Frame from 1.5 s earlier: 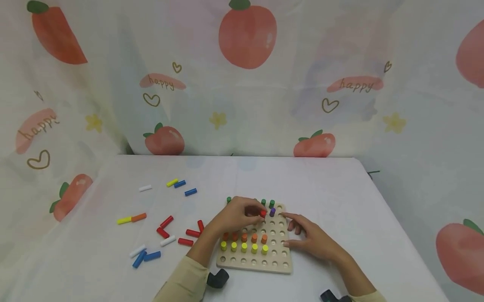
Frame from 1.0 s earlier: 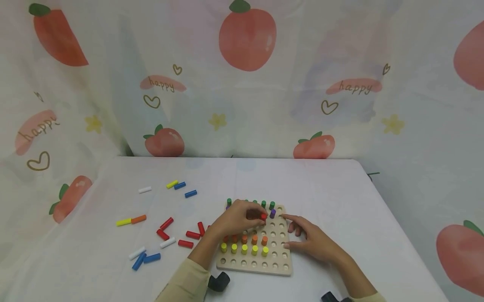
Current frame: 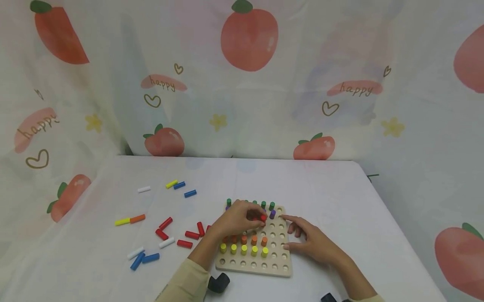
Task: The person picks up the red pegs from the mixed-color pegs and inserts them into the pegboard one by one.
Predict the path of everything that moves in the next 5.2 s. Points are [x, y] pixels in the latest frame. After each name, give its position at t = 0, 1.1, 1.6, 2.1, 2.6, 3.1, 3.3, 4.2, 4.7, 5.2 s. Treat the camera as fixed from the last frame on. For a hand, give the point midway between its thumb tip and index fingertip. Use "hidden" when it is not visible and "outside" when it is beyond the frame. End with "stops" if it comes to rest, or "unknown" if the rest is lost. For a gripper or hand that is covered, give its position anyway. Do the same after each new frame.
left hand: [274, 221] [274, 220] [274, 221] [274, 221] [274, 221] [273, 221] [269, 221] [231, 217] [215, 222] [205, 223]

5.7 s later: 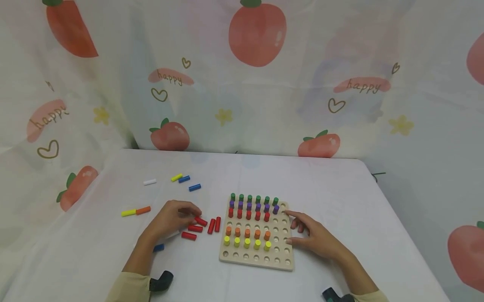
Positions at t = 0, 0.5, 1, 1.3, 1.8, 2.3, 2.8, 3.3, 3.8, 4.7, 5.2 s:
red peg: [200, 221] [199, 216] [198, 217] [199, 216] [200, 217] [200, 215] [209, 208] [218, 206] [231, 206] [247, 205] [258, 205]
left hand: [208, 216] [207, 211] [209, 212] [210, 213] [212, 217] [213, 216] [221, 211] [229, 208] [242, 208] [258, 207] [270, 207]

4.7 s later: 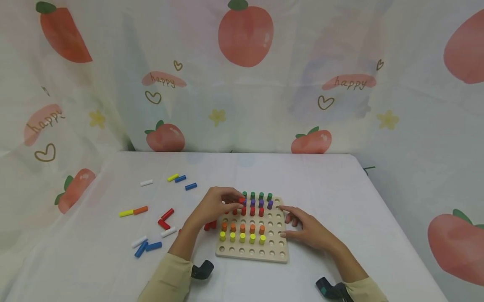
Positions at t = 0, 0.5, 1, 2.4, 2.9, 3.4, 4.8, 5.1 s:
red peg: [241, 201] [252, 201] [263, 202] [271, 206] [271, 208] stops
left hand: [252, 202] [263, 203] [273, 204] [281, 207] stops

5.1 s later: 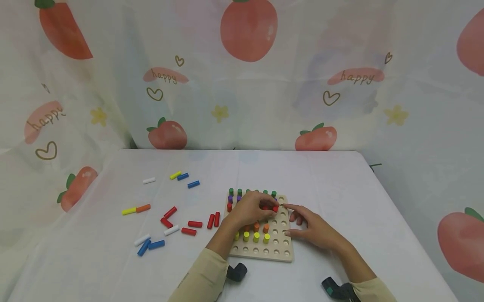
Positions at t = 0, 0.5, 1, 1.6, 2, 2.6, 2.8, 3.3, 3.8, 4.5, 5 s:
left hand: [286, 209] [284, 211] [260, 210] [241, 206] [223, 208] [195, 206] [185, 205] [157, 205] [160, 210] [176, 215] [177, 218]

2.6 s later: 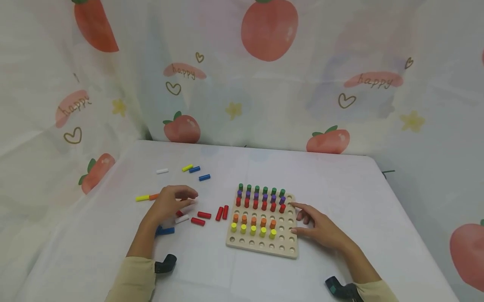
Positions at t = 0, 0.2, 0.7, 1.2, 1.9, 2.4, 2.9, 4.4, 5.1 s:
red peg: [178, 212] [178, 212] [178, 212] [178, 212] [177, 212] [177, 212] [175, 208] [178, 206] [177, 201]
left hand: [205, 198] [196, 197] [170, 195] [172, 200] [187, 206] [187, 209] [185, 207] [190, 207] [190, 203]

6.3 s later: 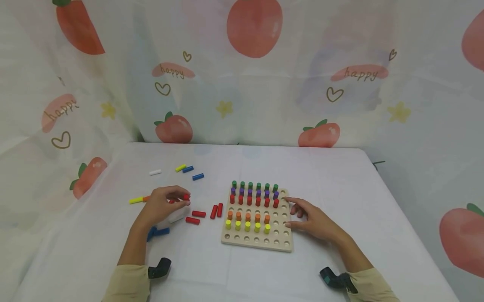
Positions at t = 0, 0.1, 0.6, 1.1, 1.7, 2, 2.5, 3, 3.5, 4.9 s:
red peg: [186, 197] [187, 197] [196, 199] [206, 199] [215, 199] [220, 201] [226, 202] [230, 204] stops
left hand: [199, 199] [200, 199] [208, 201] [218, 200] [227, 200] [232, 201] [238, 203] [240, 205] [241, 204] [237, 205]

